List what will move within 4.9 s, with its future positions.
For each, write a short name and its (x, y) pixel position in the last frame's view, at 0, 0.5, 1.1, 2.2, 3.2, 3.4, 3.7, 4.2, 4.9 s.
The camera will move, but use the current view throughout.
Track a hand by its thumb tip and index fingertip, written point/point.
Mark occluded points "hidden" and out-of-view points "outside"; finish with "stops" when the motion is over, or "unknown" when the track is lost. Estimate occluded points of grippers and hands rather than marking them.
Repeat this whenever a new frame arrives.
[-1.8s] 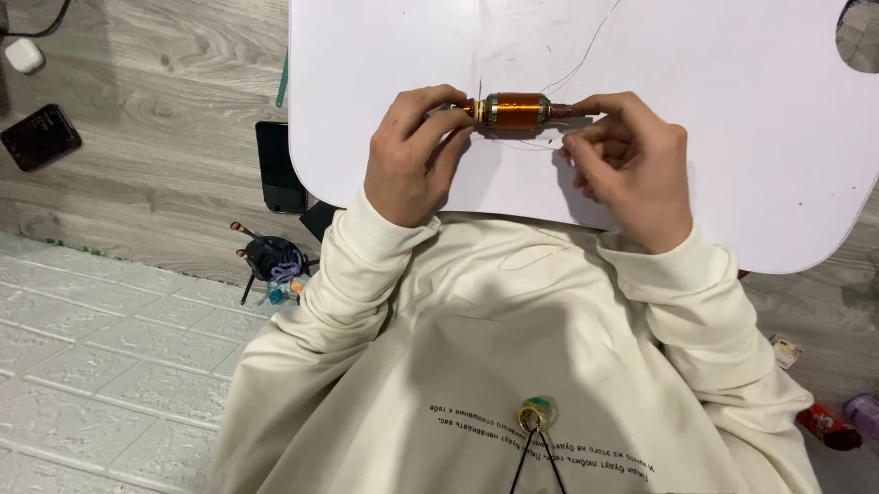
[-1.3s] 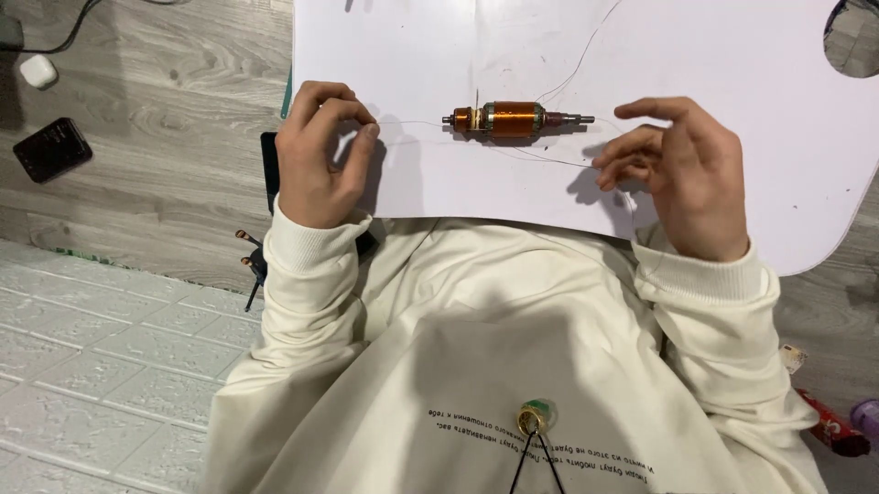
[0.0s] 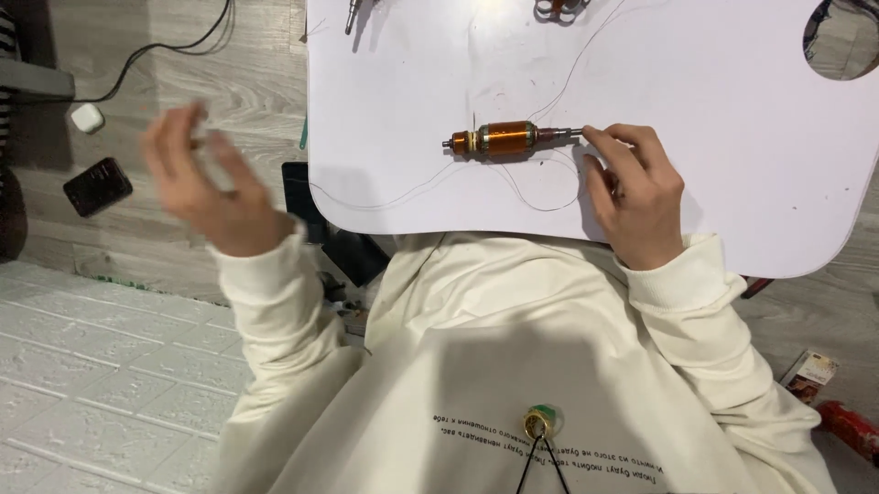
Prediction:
copper-wound motor armature: (510, 137) (513, 140) (521, 144) (519, 144) (522, 141) (512, 145) (518, 151) stops
thin copper wire strand: (405, 199) (525, 206) (396, 141) hidden hidden hidden hidden hidden hidden
left hand: (224, 135)/(218, 105) (471, 163)/(461, 158) (328, 136)/(321, 132) (466, 150)/(466, 150) (473, 139)/(480, 136) (473, 145)/(482, 143) (468, 147)/(480, 143) (467, 150)/(478, 145) (472, 169)/(479, 164)
right hand: (595, 152)/(589, 131) (584, 140)/(572, 133) (590, 137)/(579, 134) (559, 141)/(559, 133) (531, 159)/(535, 112) (514, 163)/(514, 125) (519, 164)/(517, 134) (506, 171)/(512, 137) (513, 172)/(517, 146)

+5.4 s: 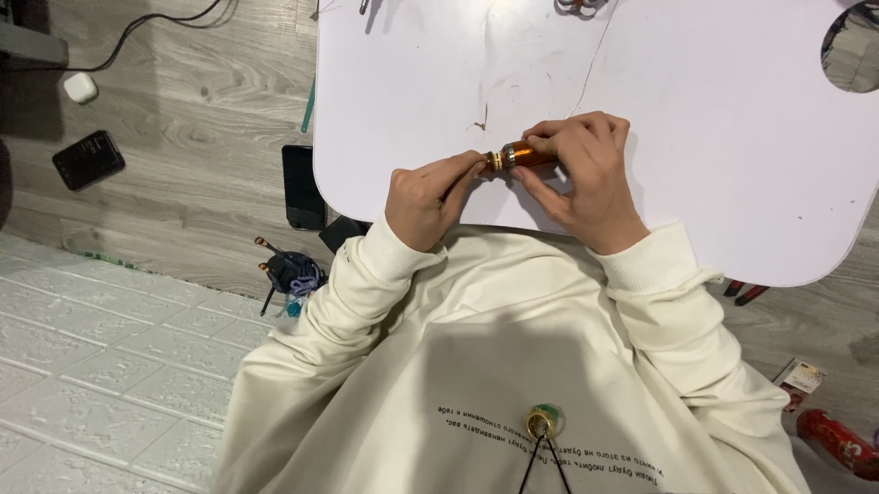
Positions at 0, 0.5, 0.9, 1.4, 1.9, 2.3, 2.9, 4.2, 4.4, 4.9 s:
copper-wound motor armature: (527, 154) (527, 153) (528, 153) (526, 154) (528, 154) (528, 156) (527, 158) (600, 156) stops
left hand: (479, 166)/(487, 160) (477, 166)/(483, 159) (473, 168)/(479, 160) (472, 168)/(478, 159) (473, 166)/(479, 160) (473, 167)/(478, 162) (471, 166)/(478, 161) (491, 248)/(490, 262) (570, 249)/(545, 259) outside
right hand: (516, 165)/(529, 145) (527, 160)/(534, 149) (531, 163)/(533, 147) (520, 167)/(531, 148) (517, 165)/(530, 152) (519, 167)/(532, 151) (517, 167)/(532, 152) (552, 225)/(532, 173) (576, 261)/(559, 236) (728, 154)/(693, 142)

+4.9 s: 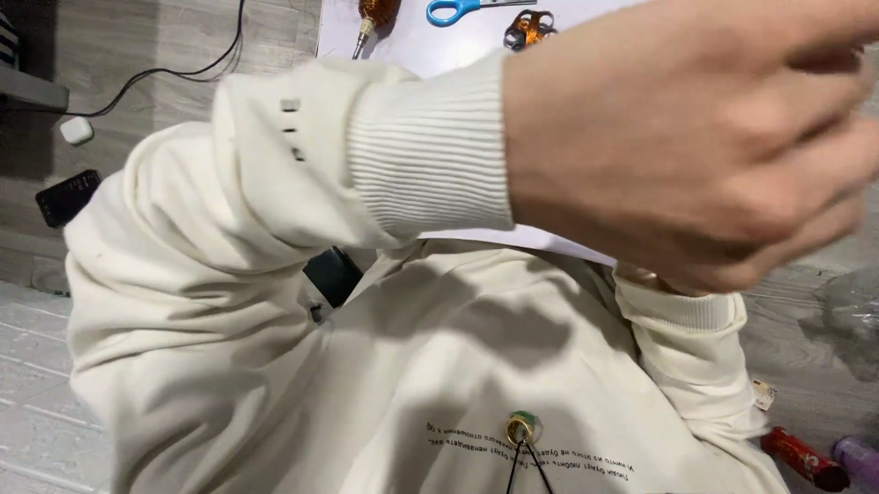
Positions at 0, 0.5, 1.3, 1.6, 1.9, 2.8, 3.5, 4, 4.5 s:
copper-wound motor armature: (535, 149) (535, 149) (525, 157) (519, 165) stops
thin copper wire strand: hidden hidden (646, 196) (656, 208) (657, 231) (514, 209) (545, 275) (543, 288) (543, 289)
left hand: (825, 185)/(761, 153) (790, 229)/(769, 243) (504, 192)/(498, 156) (487, 166)/(493, 129) (632, 225)/(629, 144) (536, 271)/(526, 267) (507, 239)/(506, 234) (482, 176)/(492, 146) (482, 173)/(492, 151)

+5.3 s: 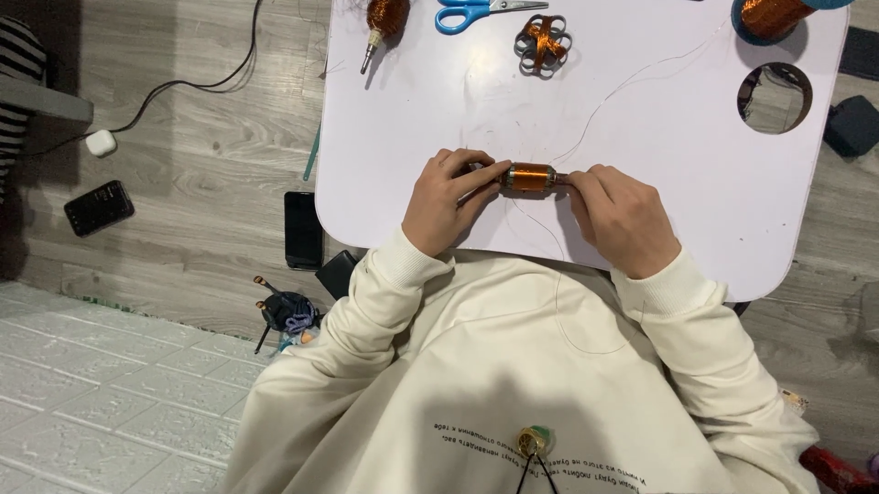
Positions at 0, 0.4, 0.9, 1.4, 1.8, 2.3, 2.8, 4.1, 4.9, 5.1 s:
thin copper wire strand: (560, 309) (561, 313) (558, 311) (561, 297) (543, 238) (386, 188) (414, 171) (429, 152) (368, 162) (370, 170)
left hand: (498, 184)/(508, 163) (498, 185)/(510, 164) (499, 186)/(509, 166) (486, 178)/(490, 175) (407, 170)/(409, 168) (269, 169)/(269, 169) (321, 164)/(325, 137) (408, 157)/(399, 145) (506, 171)/(499, 167) (506, 167)/(502, 166)
right hand: (574, 181)/(573, 182) (562, 178)/(563, 173) (570, 186)/(564, 183) (592, 179)/(575, 172) (616, 186)/(583, 167) (575, 178)/(574, 161) (571, 173)/(575, 167) (573, 180)/(577, 177) (534, 191)/(512, 175) (534, 194)/(516, 178)

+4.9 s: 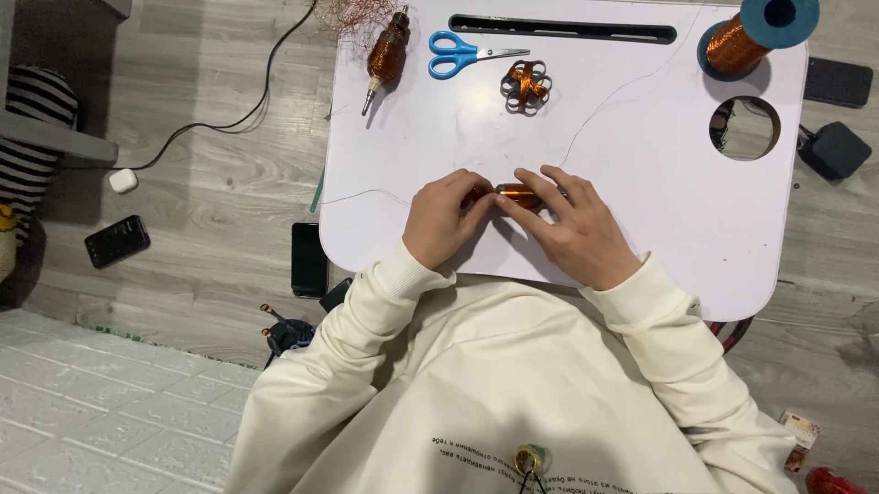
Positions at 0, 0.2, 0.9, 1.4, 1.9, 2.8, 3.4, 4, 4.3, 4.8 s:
thin copper wire strand: (368, 191) (370, 198) (371, 199) (368, 202) (371, 189) (370, 193) (369, 194) (366, 195) (364, 196) (353, 205)
left hand: (495, 197)/(489, 193) (495, 193)/(491, 192) (495, 192)/(492, 194) (494, 196)/(487, 199) (495, 188)/(490, 187) (492, 197)/(486, 199) (487, 198)/(482, 197) (481, 195)/(477, 194) (476, 195)/(470, 196) (451, 203)/(452, 202)
right hand: (522, 214)/(500, 200) (523, 217)/(505, 203) (524, 211)/(509, 203) (531, 210)/(518, 202) (534, 202)/(523, 194) (507, 202)/(508, 175) (512, 196)/(509, 179) (517, 214)/(513, 176) (521, 203)/(516, 177) (525, 204)/(519, 177)

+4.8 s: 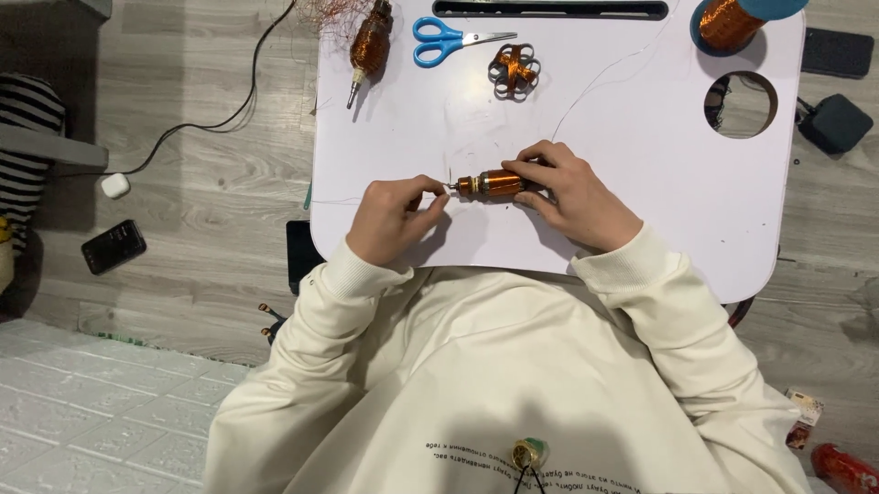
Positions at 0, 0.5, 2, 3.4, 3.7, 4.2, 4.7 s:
copper-wound motor armature: (503, 182) (498, 186) (506, 197) (503, 206) (505, 204) (506, 201) (502, 196)
thin copper wire strand: (341, 202) hidden (654, 159) (663, 229) (633, 244) (618, 198) (623, 185)
left hand: (440, 196)/(441, 194) (476, 203)/(472, 196) (492, 211)/(501, 186) (492, 213)/(501, 200) (490, 212)/(500, 192) (488, 207)/(501, 185) (484, 205)/(491, 179)
right hand: (514, 193)/(507, 166) (506, 204)/(496, 168) (859, 88)/(845, 83) (850, 160)/(824, 154) (756, 201)/(738, 203) (606, 249)/(597, 247) (599, 239)/(592, 243)

